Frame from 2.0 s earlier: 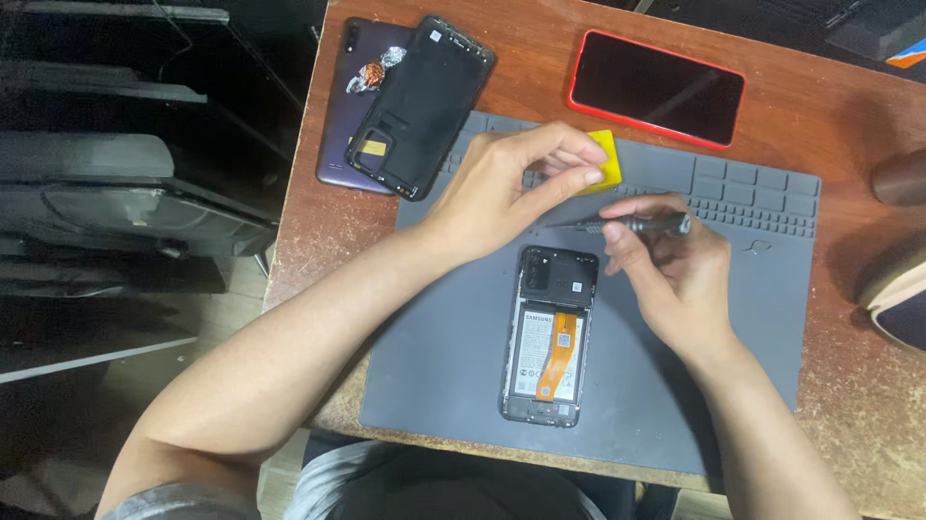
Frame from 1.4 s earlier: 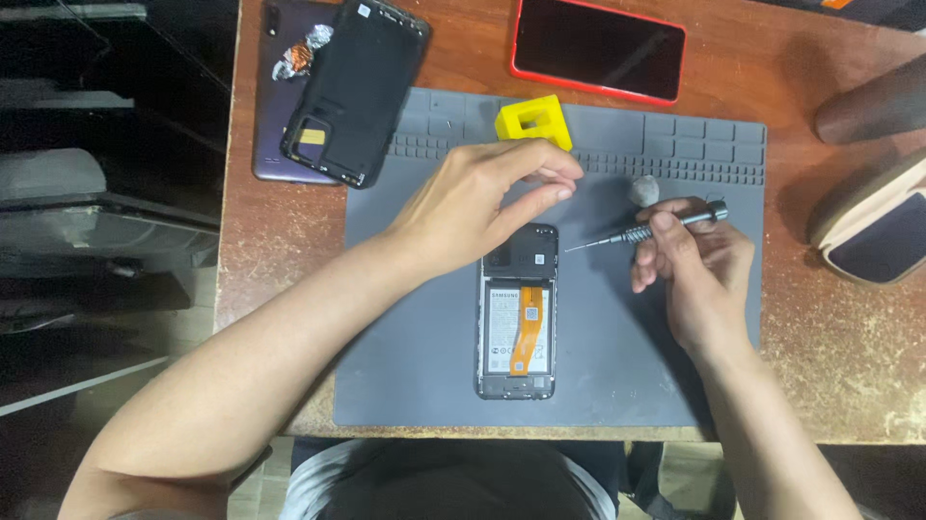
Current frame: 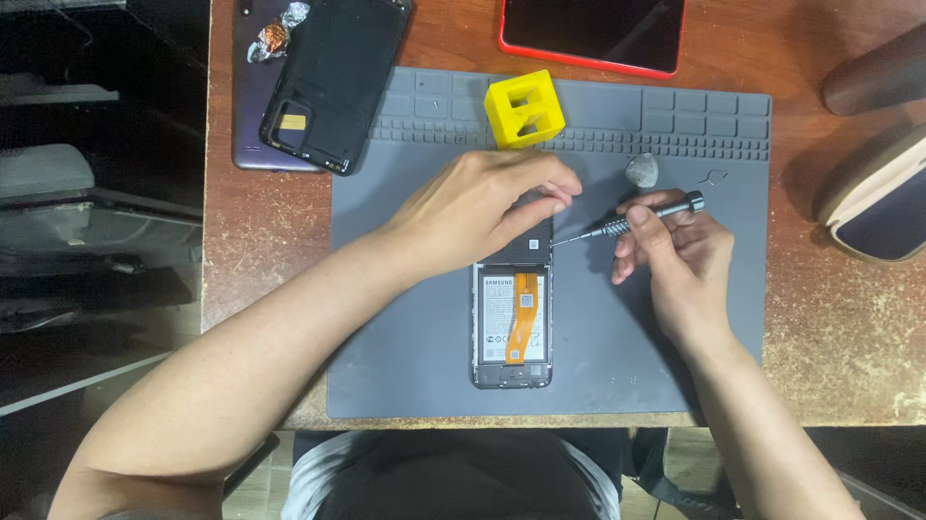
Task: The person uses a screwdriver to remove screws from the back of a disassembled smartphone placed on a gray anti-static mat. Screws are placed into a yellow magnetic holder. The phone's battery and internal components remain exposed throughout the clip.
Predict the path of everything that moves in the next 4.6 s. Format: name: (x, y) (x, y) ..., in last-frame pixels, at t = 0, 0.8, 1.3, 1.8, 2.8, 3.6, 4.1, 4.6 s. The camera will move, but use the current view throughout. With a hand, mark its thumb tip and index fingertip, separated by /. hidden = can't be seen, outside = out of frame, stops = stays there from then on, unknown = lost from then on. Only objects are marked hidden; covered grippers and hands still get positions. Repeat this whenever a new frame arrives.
gray metal precision screwdriver: (628, 222) (623, 210) (630, 215) (627, 217) (626, 214) (637, 232) (610, 209) (623, 198)
left hand: (561, 203)/(570, 201) (561, 220)/(572, 218) (555, 225)/(569, 219) (554, 225)/(566, 222) (556, 225)/(565, 224) (574, 236)/(594, 222) (577, 241)/(575, 215) (583, 246)/(583, 213)
right hand: (634, 209)/(623, 211) (620, 190)/(613, 199) (629, 196)/(624, 205) (628, 204)/(625, 208) (628, 191)/(621, 200) (606, 220)/(622, 218) (565, 215)/(605, 195) (584, 210)/(607, 210)

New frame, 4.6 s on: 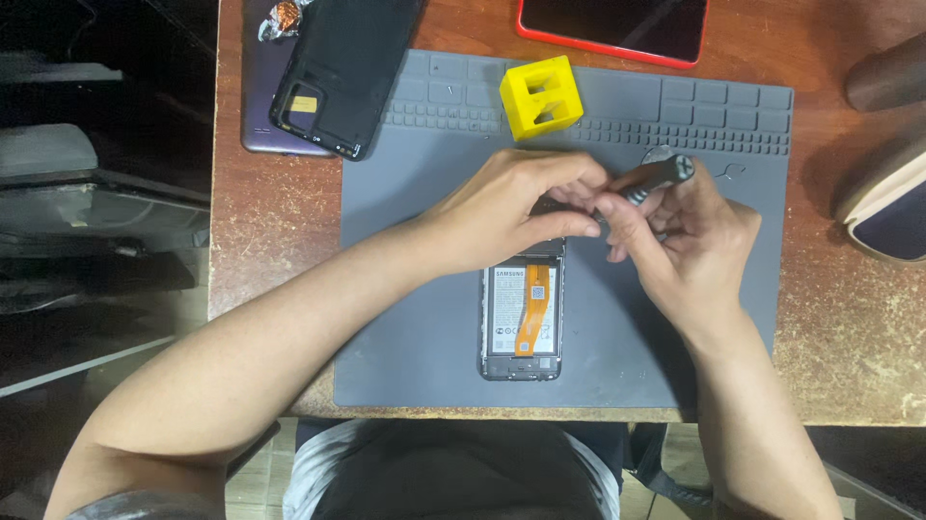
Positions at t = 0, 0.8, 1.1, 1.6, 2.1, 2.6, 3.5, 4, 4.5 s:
gray metal precision screwdriver: (641, 191) (640, 179) (636, 181) (636, 180) (642, 205) (638, 219) (631, 225) (637, 241) (637, 225)
left hand: (599, 239)/(600, 205) (587, 228)/(592, 201) (587, 229)/(592, 200) (584, 223)/(601, 194) (599, 242)/(594, 206) (603, 245)/(600, 212) (603, 248)/(605, 213) (602, 255)/(622, 208) (604, 282)/(620, 207)
right hand: (600, 202)/(624, 203) (613, 180)/(640, 194) (614, 176)/(638, 189) (622, 171)/(638, 183) (599, 204)/(642, 208) (585, 219)/(633, 209) (586, 236)/(615, 210) (583, 243)/(612, 215) (602, 219)/(615, 215)

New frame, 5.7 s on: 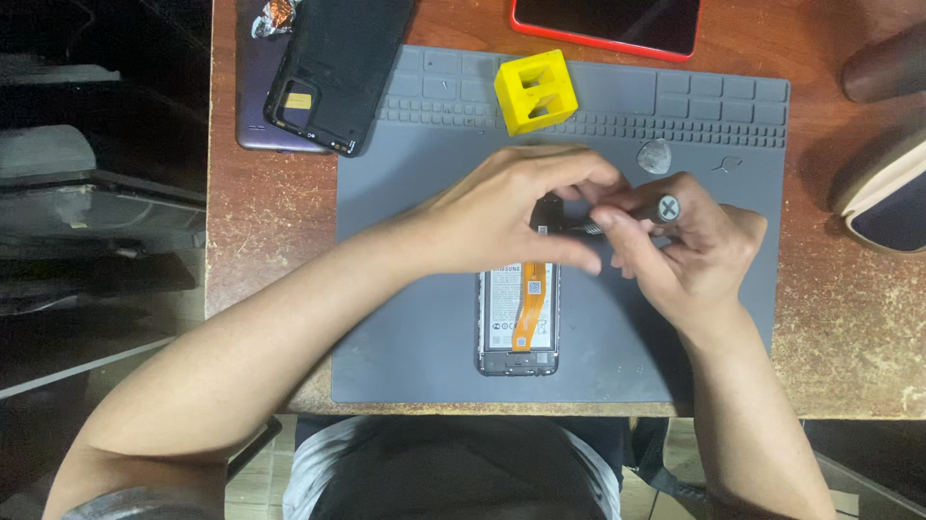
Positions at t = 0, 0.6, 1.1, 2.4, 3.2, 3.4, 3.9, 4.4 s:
gray metal precision screwdriver: (634, 218) (621, 227) (624, 224) (624, 220) (597, 146) (577, 153) (596, 158) (648, 239)
left hand: (598, 279)/(617, 203) (598, 251)/(614, 206) (603, 245)/(616, 203) (591, 242)/(610, 199) (538, 93)/(536, 90) (538, 100)/(540, 99) (547, 116)/(549, 116) (577, 193)/(574, 181)
right hand: (605, 209)/(619, 212) (587, 243)/(622, 213) (595, 228)/(604, 210) (576, 234)/(622, 207) (584, 148)/(576, 145) (566, 156)/(561, 150) (592, 157)/(583, 152) (642, 238)/(635, 229)

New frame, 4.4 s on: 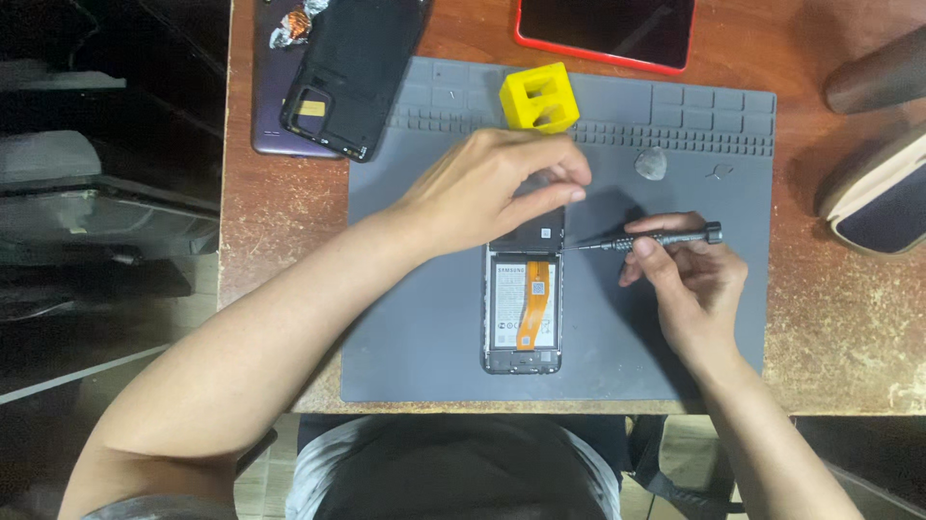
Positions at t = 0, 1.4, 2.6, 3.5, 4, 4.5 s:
gray metal precision screwdriver: (645, 240) (640, 277) stops
left hand: (580, 194)/(577, 183) (556, 250)/(570, 243) (554, 245)/(570, 239) (558, 240)/(574, 233) stops
right hand: (640, 239)/(633, 231) (625, 276)/(626, 269) (620, 282)/(621, 275) (620, 285)/(618, 275) (621, 279)/(625, 274) (625, 280)/(628, 272)

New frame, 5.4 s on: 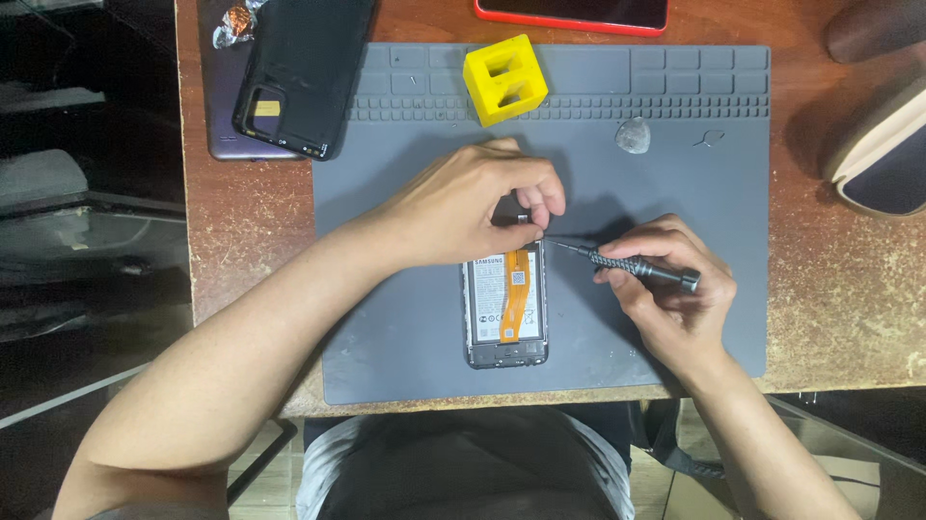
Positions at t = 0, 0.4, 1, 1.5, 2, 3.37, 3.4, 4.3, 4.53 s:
right hand: (607, 264)/(611, 255) (608, 266)/(610, 254) (617, 253)/(615, 241) (618, 252)/(615, 241) (617, 252)/(615, 239) (622, 250)/(618, 235) (621, 249)/(618, 236) (615, 253)/(616, 237) (613, 253)/(614, 238)

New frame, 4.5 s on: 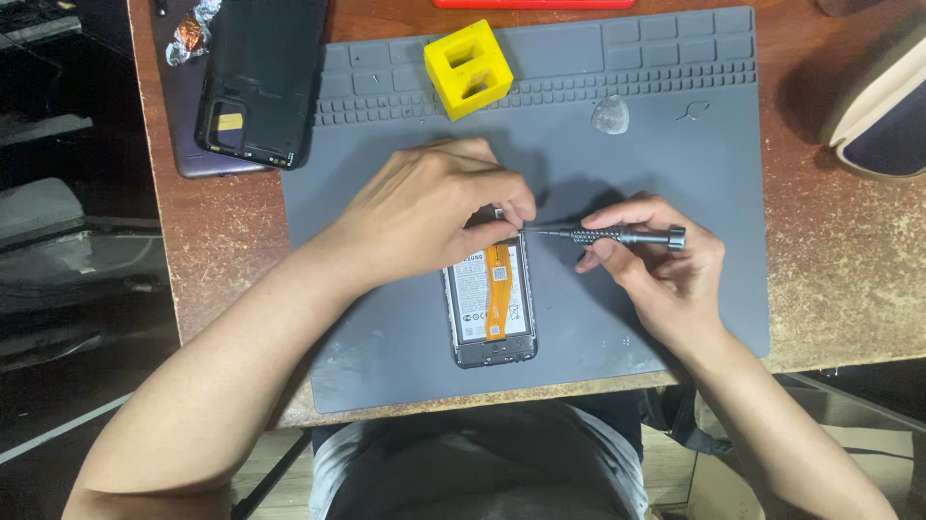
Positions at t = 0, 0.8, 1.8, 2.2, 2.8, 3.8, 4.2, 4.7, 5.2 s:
gray metal precision screwdriver: (606, 235) (607, 236) (610, 239) (608, 239) (611, 239) (609, 239) (609, 240) (608, 241) (580, 215)
left hand: (508, 224)/(517, 217) (505, 227)/(525, 214) (496, 225)/(525, 212) (507, 225)/(524, 212) (502, 220)/(525, 211) (495, 227)/(524, 215) (499, 216)/(524, 209) (500, 221)/(522, 210) (504, 200)/(535, 178)
right hand: (593, 241)/(593, 225) (591, 242)/(592, 226) (591, 245)/(593, 227) (589, 244)/(592, 230) (591, 243)/(594, 228) (593, 243)/(594, 228) (590, 244)/(593, 229) (589, 244)/(590, 230) (546, 223)/(559, 208)

